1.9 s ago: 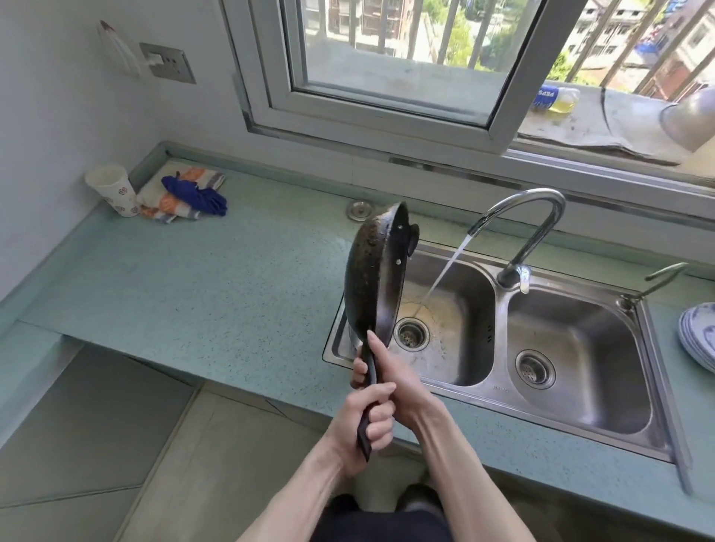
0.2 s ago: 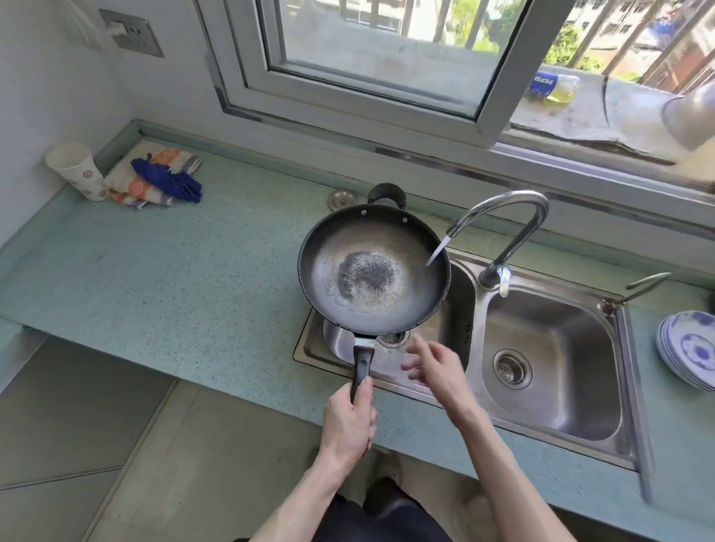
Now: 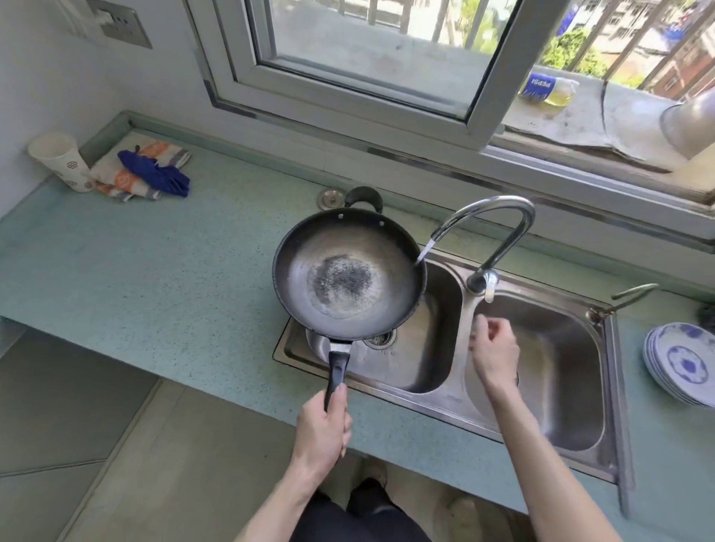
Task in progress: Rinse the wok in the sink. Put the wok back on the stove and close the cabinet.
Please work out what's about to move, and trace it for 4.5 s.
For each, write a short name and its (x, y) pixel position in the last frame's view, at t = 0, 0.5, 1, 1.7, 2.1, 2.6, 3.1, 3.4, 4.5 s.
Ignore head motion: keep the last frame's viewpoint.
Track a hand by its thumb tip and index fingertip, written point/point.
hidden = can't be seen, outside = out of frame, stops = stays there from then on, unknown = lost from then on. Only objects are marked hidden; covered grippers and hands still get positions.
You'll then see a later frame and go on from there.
black wok with long handle: (350, 275) (343, 277) (352, 274) (353, 285) (334, 285) (337, 284) (352, 288) (343, 284) outside
left hand: (348, 384)/(344, 409) (349, 390)/(349, 415) (360, 384)/(362, 411) (358, 408)/(367, 434) (339, 413)/(342, 416) (332, 426)/(322, 432) (335, 439)/(320, 437) (338, 438)/(324, 442) outside/(123, 533)
right hand: (479, 317)/(476, 326) (461, 312)/(487, 284) (457, 315)/(485, 288) (327, 372)/(339, 386) (304, 382)/(327, 383) (297, 383)/(325, 386) (301, 386)/(324, 388) (301, 390)/(325, 392) (72, 505)/(86, 538)

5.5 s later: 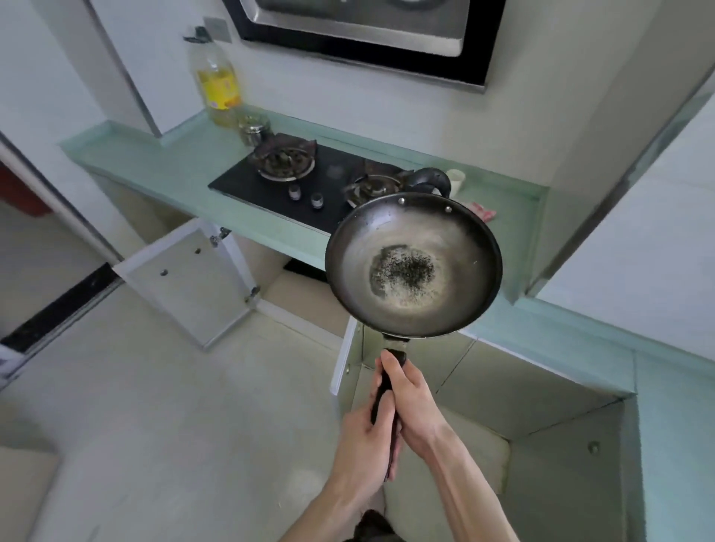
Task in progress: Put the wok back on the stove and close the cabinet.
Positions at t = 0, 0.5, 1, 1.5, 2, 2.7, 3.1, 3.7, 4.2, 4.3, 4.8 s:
black wok with long handle: (413, 266) (336, 218) (258, 177) (242, 147) (265, 130) (274, 130) stops
left hand: (391, 392)/(401, 427) (324, 315)/(332, 342) (231, 249)/(233, 270) (203, 201)/(199, 218) (225, 166)/(222, 180) (230, 154)/(225, 163) (230, 150)/(225, 161) (230, 154)/(225, 164) (231, 154)/(232, 166) (228, 153)/(229, 162) (203, 159)/(208, 154)
right hand: (383, 355)/(382, 379) (320, 286)/(317, 305) (226, 231)/(231, 245) (203, 192)/(201, 198) (228, 161)/(230, 170) (238, 153)/(238, 163) (239, 150)/(238, 158) (240, 154)/(239, 163) (242, 147)/(242, 162) (243, 149)/(246, 160) (230, 169)/(249, 161)

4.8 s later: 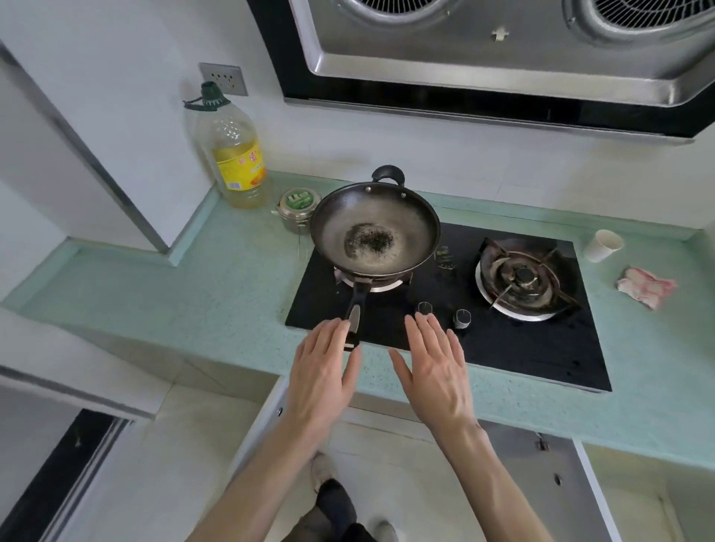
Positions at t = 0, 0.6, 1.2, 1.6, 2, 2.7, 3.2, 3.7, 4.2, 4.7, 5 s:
olive cabinet door with two knobs: (259, 430) (259, 430) (259, 430) (283, 423) (300, 419) (325, 405) (334, 412) (342, 408) (343, 404) (341, 401) (353, 402)
olive cabinet door with two knobs: (547, 481) (547, 481) (547, 481) (547, 481) (547, 481) (547, 481) (541, 507) (490, 461) (477, 439) (485, 438) (476, 425)
left hand: (355, 346)/(344, 326) (283, 440)/(277, 412) (239, 499)/(234, 479) (233, 519)/(229, 476) (285, 533)/(270, 490) (385, 455)/(373, 452) (389, 469)/(392, 454) (380, 452)/(385, 434) (382, 433)/(382, 409) (389, 419)/(389, 391) (383, 403)/(389, 404)
right hand: (396, 347)/(413, 320) (363, 437)/(391, 395) (316, 523)/(350, 480) outside/(365, 514) outside/(440, 524) outside/(612, 528) outside (485, 484)/(479, 475) (460, 454)/(464, 435) (452, 428)/(458, 407) (456, 424)/(458, 416)

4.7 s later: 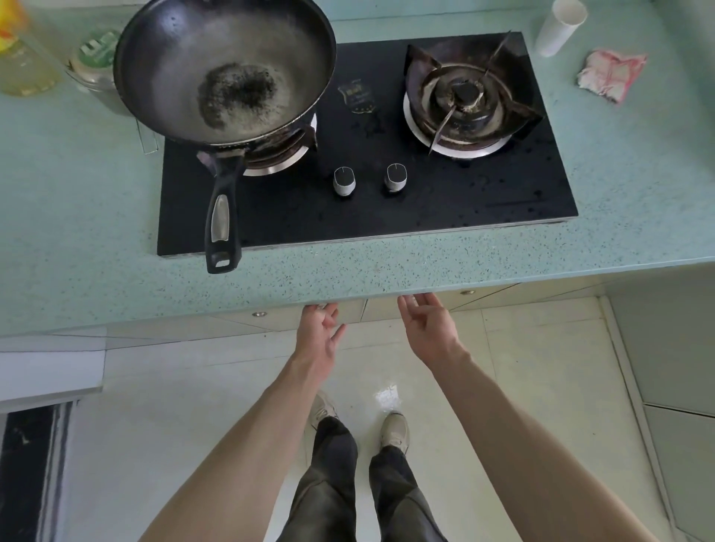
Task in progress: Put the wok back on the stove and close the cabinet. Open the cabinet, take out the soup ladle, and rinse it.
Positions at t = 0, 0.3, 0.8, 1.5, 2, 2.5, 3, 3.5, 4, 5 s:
olive cabinet door with two knobs: (285, 318) (299, 315) stops
olive cabinet door with two knobs: (447, 301) (436, 290) stops
plain olive cabinet door: (105, 322) (105, 322) (105, 322) (105, 322) (105, 322) (105, 322) (105, 322) (105, 322) (95, 319) (54, 340)
plain olive cabinet door: (173, 327) (173, 327) (173, 327) (173, 327) (173, 327) (173, 327) (173, 327) (173, 327) (201, 315) (216, 343)
left hand: (334, 328)/(328, 296) (321, 314)/(329, 312) (243, 433)/(224, 399) outside outside outside outside outside outside outside
right hand: (409, 313)/(412, 288) (412, 309)/(414, 298) (356, 388)/(364, 321) outside outside outside outside (20, 354)/(32, 339) (5, 345)/(5, 336) (19, 442)/(20, 452)

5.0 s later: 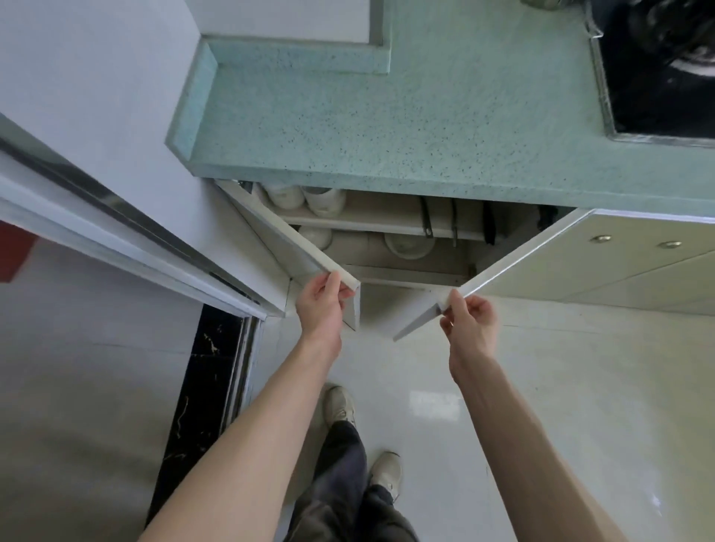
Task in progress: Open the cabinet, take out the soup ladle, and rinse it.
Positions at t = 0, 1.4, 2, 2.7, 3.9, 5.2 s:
plain olive cabinet door: (293, 248) (234, 274) (242, 269) stops
plain olive cabinet door: (497, 272) (544, 306) (546, 301) (558, 316) stops
steel soup ladle: (425, 210) (425, 210) (425, 210) (425, 210) (425, 210) (436, 228)
left hand: (338, 275)/(342, 277) (204, 380)/(147, 341) (232, 382)/(209, 350) (402, 312)/(388, 289) (409, 227)/(415, 217) (428, 237)/(431, 241)
right hand: (451, 293)/(459, 302) (586, 424)/(659, 390) (601, 412)/(667, 385) (509, 317)/(530, 296) (429, 238)/(432, 248) (435, 273)/(428, 276)

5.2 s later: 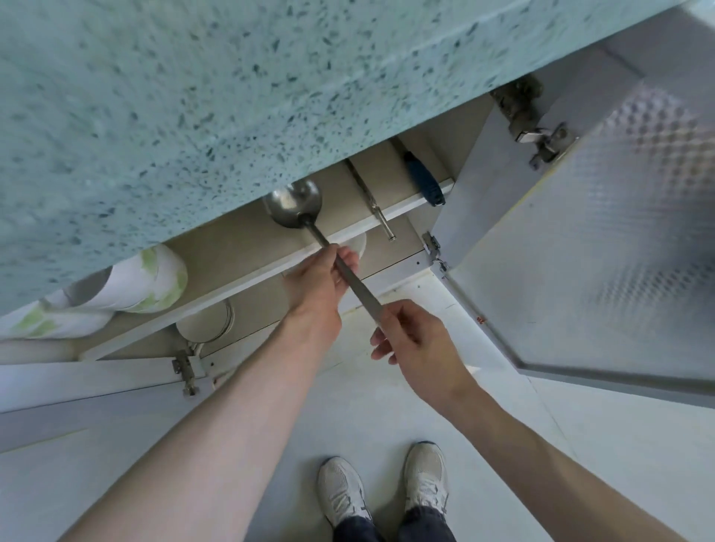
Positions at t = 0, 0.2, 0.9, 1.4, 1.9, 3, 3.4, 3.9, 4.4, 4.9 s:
steel soup ladle: (330, 251) (343, 272) hidden hidden hidden hidden hidden hidden hidden hidden
left hand: (339, 251)/(348, 255) (360, 281)/(369, 283) outside unknown
right hand: (384, 310)/(375, 322) (385, 320)/(377, 341) unknown

